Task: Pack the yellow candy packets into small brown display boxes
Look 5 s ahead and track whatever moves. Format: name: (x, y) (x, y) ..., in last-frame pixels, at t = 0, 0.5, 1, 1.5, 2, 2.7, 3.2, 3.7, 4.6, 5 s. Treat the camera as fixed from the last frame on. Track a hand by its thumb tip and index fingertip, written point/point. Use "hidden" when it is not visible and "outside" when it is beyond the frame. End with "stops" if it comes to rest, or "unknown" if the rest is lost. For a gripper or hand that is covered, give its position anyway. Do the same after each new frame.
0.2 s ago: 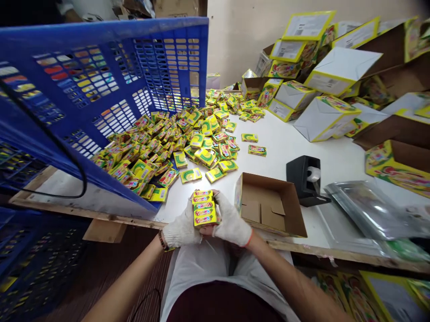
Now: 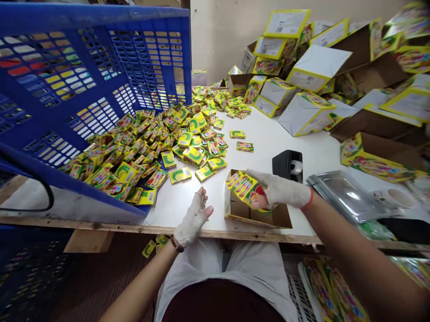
stack of yellow candy packets: (246, 190) (245, 221) (238, 220) (243, 219) stops
stack of yellow candy packets: hidden hidden hidden (208, 171) (222, 157) (213, 152) (217, 151) (216, 151) (180, 200) (187, 200)
left hand: (211, 207)/(202, 186) (226, 200)/(221, 193) (213, 189)/(212, 184) (208, 175)/(208, 177) (206, 168)/(210, 171) (198, 159)/(199, 153) (205, 146)/(206, 155) (197, 154)/(203, 162) (174, 182)/(175, 182) (175, 178)/(186, 189)
right hand: (247, 207)/(233, 181) (228, 205)/(236, 217) (228, 205)/(231, 218) (218, 176)/(212, 173) (222, 155)/(220, 159) (213, 150)/(210, 145) (216, 144)/(213, 142) (214, 141)/(208, 143) (191, 212)/(179, 194) (195, 212)/(191, 177)

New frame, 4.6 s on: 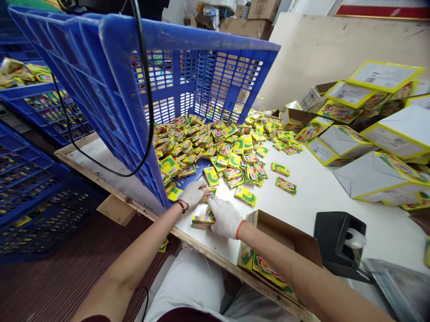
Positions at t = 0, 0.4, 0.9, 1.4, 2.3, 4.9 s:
stack of yellow candy packets: (206, 211) (211, 214) (209, 217) (205, 227) (277, 227) (277, 244)
left hand: (205, 190)/(206, 192) (210, 188)/(214, 202) (209, 191)/(212, 206) (209, 193)/(211, 211) (236, 217)/(236, 220) (241, 179)/(237, 172)
right hand: (213, 229)/(207, 205) (216, 231)/(222, 193) unknown

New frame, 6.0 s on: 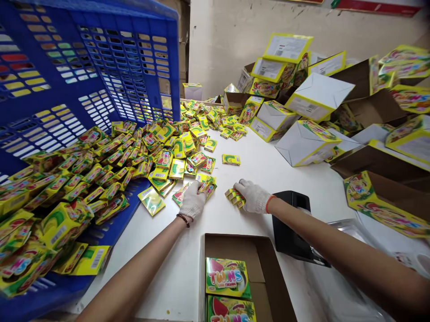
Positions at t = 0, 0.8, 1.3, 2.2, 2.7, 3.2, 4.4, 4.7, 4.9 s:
stack of yellow candy packets: (236, 197) (225, 206) (255, 249) (224, 250) (218, 247) stops
stack of yellow candy packets: hidden hidden hidden hidden hidden (183, 192) (192, 190) (193, 194) (191, 196)
left hand: (204, 190)/(205, 186) (219, 190)/(219, 187) (253, 314)/(242, 273) (227, 276)/(227, 257) (205, 247)/(196, 224) (187, 203)/(183, 191) (190, 194)/(184, 182) (191, 204)/(191, 184) (190, 205)/(190, 183)
right hand: (238, 204)/(234, 191) (223, 220)/(216, 189) (274, 266)/(237, 220) (236, 244)/(235, 232) (228, 247)/(222, 238) (241, 255)/(240, 241) (197, 191)/(197, 184) (199, 200)/(192, 190) (193, 198)/(191, 194)

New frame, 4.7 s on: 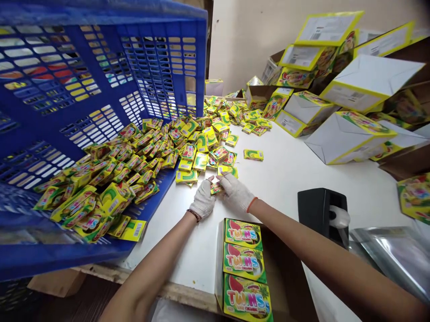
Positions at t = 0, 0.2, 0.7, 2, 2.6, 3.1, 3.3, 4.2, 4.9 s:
stack of yellow candy packets: (216, 186) (214, 188) (299, 283) (264, 300) (282, 306) stops
stack of yellow candy packets: hidden hidden hidden hidden (191, 178) (226, 183) (237, 185) (235, 185) (269, 266)
left hand: (213, 195)/(213, 177) (212, 196)/(213, 176) outside/(272, 301) outside/(267, 303) (186, 186)/(185, 185) (220, 181)/(217, 184) (215, 173)/(213, 169) (229, 197)/(226, 184) (257, 301)/(252, 258)
right hand: (222, 192)/(215, 182) (216, 190)/(214, 186) (309, 283)/(282, 258) (280, 317)/(262, 290) (261, 236)/(263, 242) unknown

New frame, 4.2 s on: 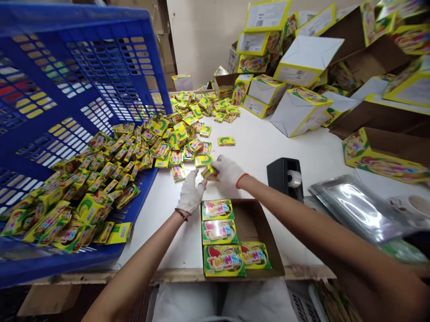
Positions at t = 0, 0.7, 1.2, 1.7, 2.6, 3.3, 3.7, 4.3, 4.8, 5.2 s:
stack of yellow candy packets: (210, 171) (245, 232) (242, 232) (239, 226) (237, 230) (238, 228) (237, 223) (242, 218) (242, 216) (245, 221)
stack of yellow candy packets: hidden hidden hidden hidden hidden hidden hidden hidden (179, 174) (207, 168)
left hand: (204, 182)/(201, 172) (235, 261)/(228, 228) (235, 261)/(227, 227) (235, 260)/(227, 228) (236, 261)/(226, 230) (235, 259)/(226, 231) (235, 260)/(228, 228) (235, 259)/(228, 227) (186, 177)/(177, 173) (202, 180)/(205, 164)
right hand: (214, 175)/(213, 169) (249, 233)/(243, 233) (250, 223)/(245, 221) (239, 220)/(238, 215) (239, 216)/(232, 211) (241, 228)/(233, 216) (245, 228)/(241, 215) (241, 245)/(239, 223) (238, 239)/(231, 218) (237, 177)/(234, 166)

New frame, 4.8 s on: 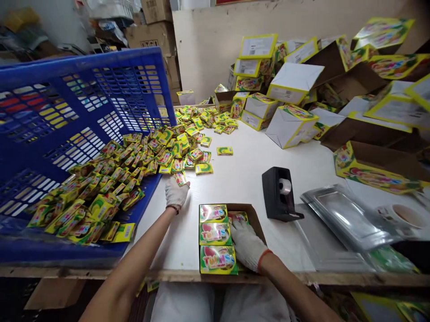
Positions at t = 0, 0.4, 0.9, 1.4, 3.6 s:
stack of yellow candy packets: (180, 179) (206, 174) (229, 182) (219, 174) (235, 236)
handful of yellow candy packets: hidden hidden (211, 164) (205, 156) (217, 229)
left hand: (187, 182)/(179, 178) (201, 185)/(204, 171) (213, 169)/(212, 165) (207, 165)/(203, 154) (229, 236)/(216, 214)
right hand: (233, 241)/(227, 222) (232, 182)/(229, 173) (231, 182)/(230, 184) (226, 177)/(223, 169) (243, 251)/(236, 247)

